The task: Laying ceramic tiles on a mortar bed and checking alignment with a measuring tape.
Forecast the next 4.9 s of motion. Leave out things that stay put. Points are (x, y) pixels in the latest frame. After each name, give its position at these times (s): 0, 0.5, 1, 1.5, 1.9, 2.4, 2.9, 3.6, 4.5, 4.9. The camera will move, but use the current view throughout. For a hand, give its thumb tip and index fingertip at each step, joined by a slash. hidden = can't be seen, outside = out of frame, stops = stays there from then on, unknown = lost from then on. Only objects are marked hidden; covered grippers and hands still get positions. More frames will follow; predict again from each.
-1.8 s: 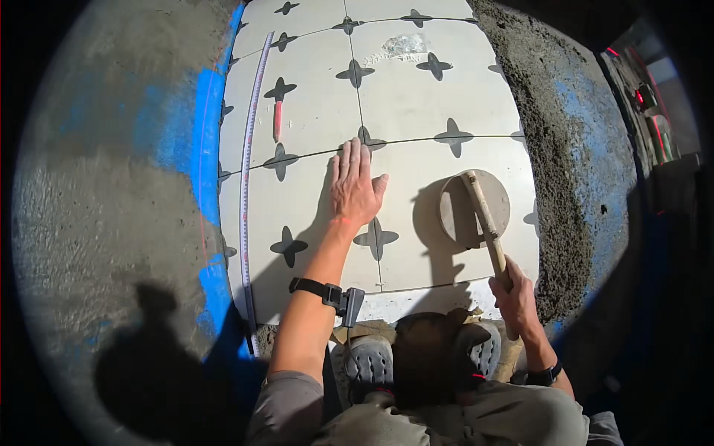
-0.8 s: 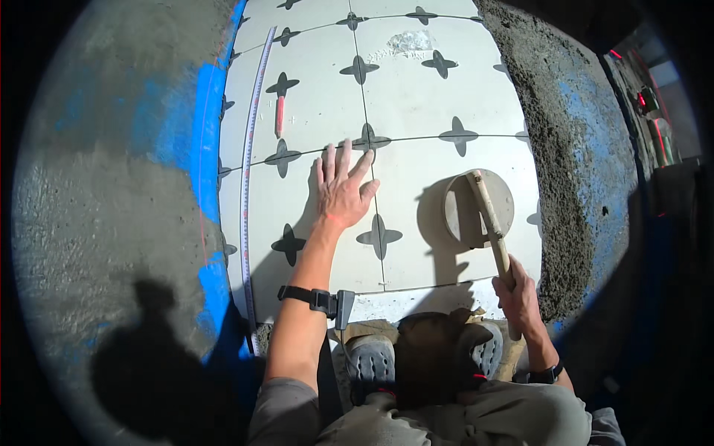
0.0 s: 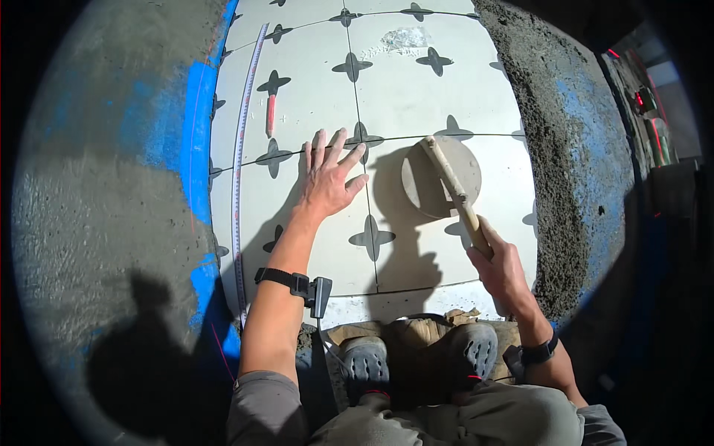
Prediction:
round tile beater with wooden handle: (448, 183) (436, 182) (436, 188) (438, 185) (452, 176) (469, 150) (505, 186) stops
measuring tape strip: (238, 167) (238, 167) (238, 167) (238, 167) (238, 167) (238, 172) (96, 348) (130, 382) (139, 388) (213, 422)
left hand: (364, 178)/(362, 147) (362, 178)/(361, 147) (361, 202)/(358, 169) (374, 270)/(373, 230) (379, 271)/(372, 231) (253, 294)/(249, 295) (168, 358)/(166, 356) (177, 347)/(181, 351) (182, 352)/(186, 356) (254, 371)/(253, 372)
right hand: (474, 253)/(482, 221) (461, 252)/(468, 217) (452, 251)/(457, 216) (459, 246)/(462, 212) (479, 234)/(484, 203) (492, 212)/(494, 182) (508, 162)/(509, 147) (476, 368)/(482, 366) (473, 363)/(481, 362) (468, 362)/(478, 363)

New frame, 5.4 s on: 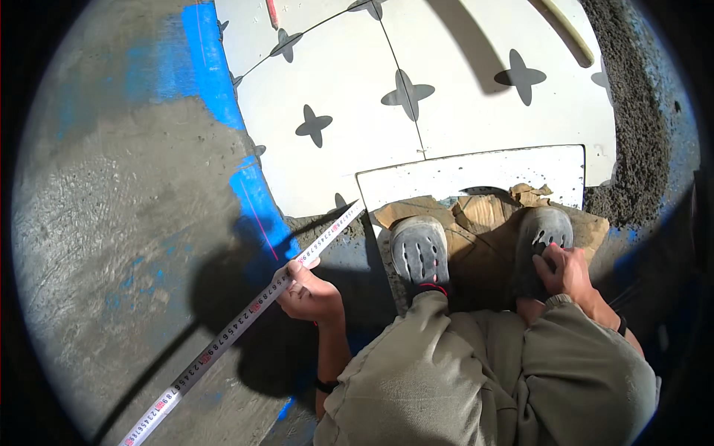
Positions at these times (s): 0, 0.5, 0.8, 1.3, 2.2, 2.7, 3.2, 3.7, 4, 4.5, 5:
measuring tape strip: (240, 323) (246, 320) (248, 323) (245, 346) (242, 343) (242, 356) (242, 356) (243, 355) (191, 305) (195, 83) (309, 41)
left hand: (291, 263)/(289, 263) (295, 262)/(292, 262) (296, 262)/(293, 261) (308, 260)/(316, 262) (314, 254)/(319, 252) (315, 252)/(320, 254) (317, 252)/(317, 255) (318, 253)/(320, 254) (272, 250)/(276, 247) (298, 240)/(306, 244) (355, 260)/(350, 266)
right hand: (538, 261)/(549, 264) (537, 259)/(549, 262) (538, 259)/(547, 261) (539, 257)/(549, 261) (542, 249)/(553, 251) (544, 247)/(556, 251) (542, 248)/(554, 251) (543, 248)/(556, 251) (541, 248)/(554, 250) (537, 249)/(548, 253) (531, 252)/(540, 251)

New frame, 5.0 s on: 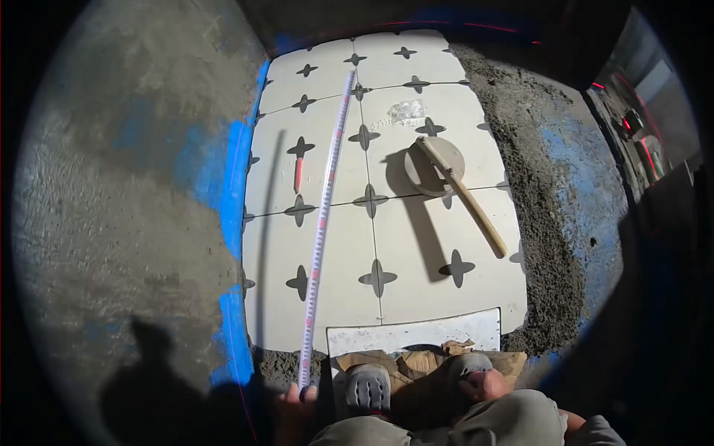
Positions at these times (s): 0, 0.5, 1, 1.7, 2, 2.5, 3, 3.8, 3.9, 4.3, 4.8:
round tile beater with wooden handle: (442, 171) (442, 171) (442, 171) (442, 171) (442, 171) (442, 171) (450, 218) (456, 295) stops
measuring tape strip: (324, 217) (183, 188) (174, 109) (242, 102) (243, 107) (263, 104) (279, 121) (292, 132) (293, 125) (293, 135) (292, 132)
left hand: (310, 392)/(305, 396) (273, 349)/(274, 350) (309, 146)/(307, 152) (337, 161)/(333, 173) (337, 162)/(335, 170) (340, 157)/(336, 169) (337, 158)/(333, 171) (343, 159)/(338, 172) (342, 155)/(337, 168) (337, 157)/(332, 170) (331, 152)/(329, 164)
right hand: (461, 386)/(469, 386) (461, 385)/(470, 386) (460, 387)/(469, 388) (460, 390)/(467, 392) (460, 389)/(467, 393) (501, 275)/(515, 260) (499, 299)/(500, 284) (516, 361)/(527, 349) (513, 380)/(524, 378) (469, 407)/(481, 408) (469, 398)/(476, 403)

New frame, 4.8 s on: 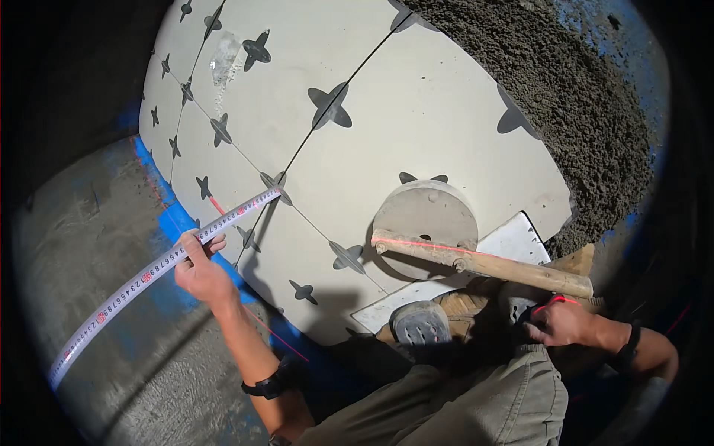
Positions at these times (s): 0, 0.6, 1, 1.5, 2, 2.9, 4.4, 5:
measuring tape strip: (147, 278) (150, 280) (150, 283) (151, 283) (150, 282) (130, 258) (76, 152) (77, 126)
left hand: (184, 233)/(200, 231) (187, 234)/(204, 234) (188, 236)/(206, 234) (189, 237)/(205, 233) (189, 236)/(205, 232) (155, 220)/(168, 218) (130, 113)/(138, 118) (127, 99)/(137, 107)

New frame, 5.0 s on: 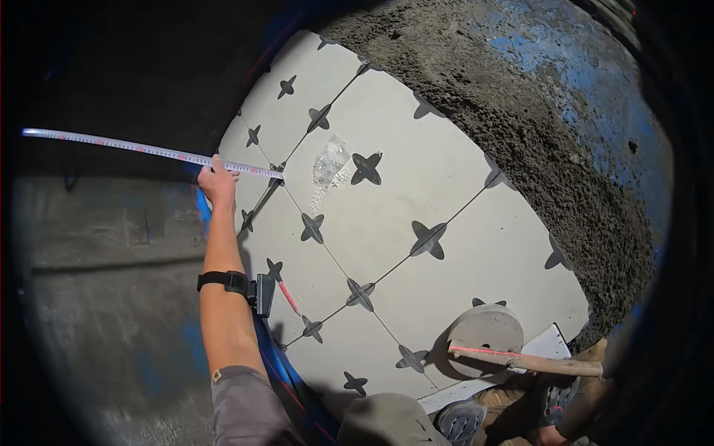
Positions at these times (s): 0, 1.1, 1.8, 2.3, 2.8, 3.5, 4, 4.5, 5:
measuring tape strip: (156, 152) (145, 153) (146, 153) (199, 328) (211, 332) (214, 329) stops
left hand: (216, 154)/(223, 165) (216, 153)/(224, 166) (214, 153)/(222, 164) (273, 304)/(284, 299) (288, 321)/(298, 314) (298, 320)/(307, 314) stops

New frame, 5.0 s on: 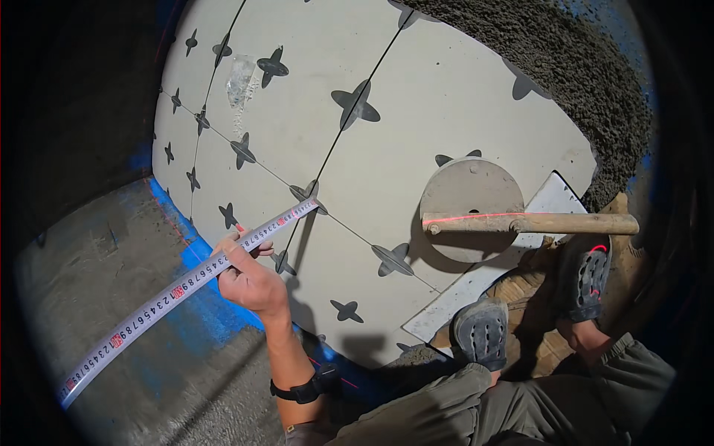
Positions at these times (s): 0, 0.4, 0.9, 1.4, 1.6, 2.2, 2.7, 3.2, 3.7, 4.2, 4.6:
round tile beater with wooden handle: (483, 216) (483, 216) (483, 216) (440, 226) (375, 253) (324, 289) (289, 316) (251, 309) stops
measuring tape strip: (178, 292) (146, 302) (158, 280) (253, 271) (264, 271) (244, 261) stops
clear plastic bag of tile spacers: (240, 79) (240, 79) (240, 79) (240, 79) (240, 79) (240, 79) (240, 79) (241, 78) (334, 64) (435, 144) (430, 152)
pile of loose white tile spacers: (239, 115) (239, 115) (239, 115) (239, 115) (239, 115) (239, 115) (239, 115) (248, 95) (321, 85) (426, 171) (397, 165)
left hand: (227, 241)/(243, 231) (228, 257)/(245, 249) (276, 320)/(282, 318) (333, 321)/(335, 325) (334, 320)/(334, 325) (365, 277)/(351, 275) (326, 297)/(297, 293) (253, 77)/(226, 88) (339, 87)/(327, 56) (438, 133)/(402, 93) (335, 171)/(320, 160)

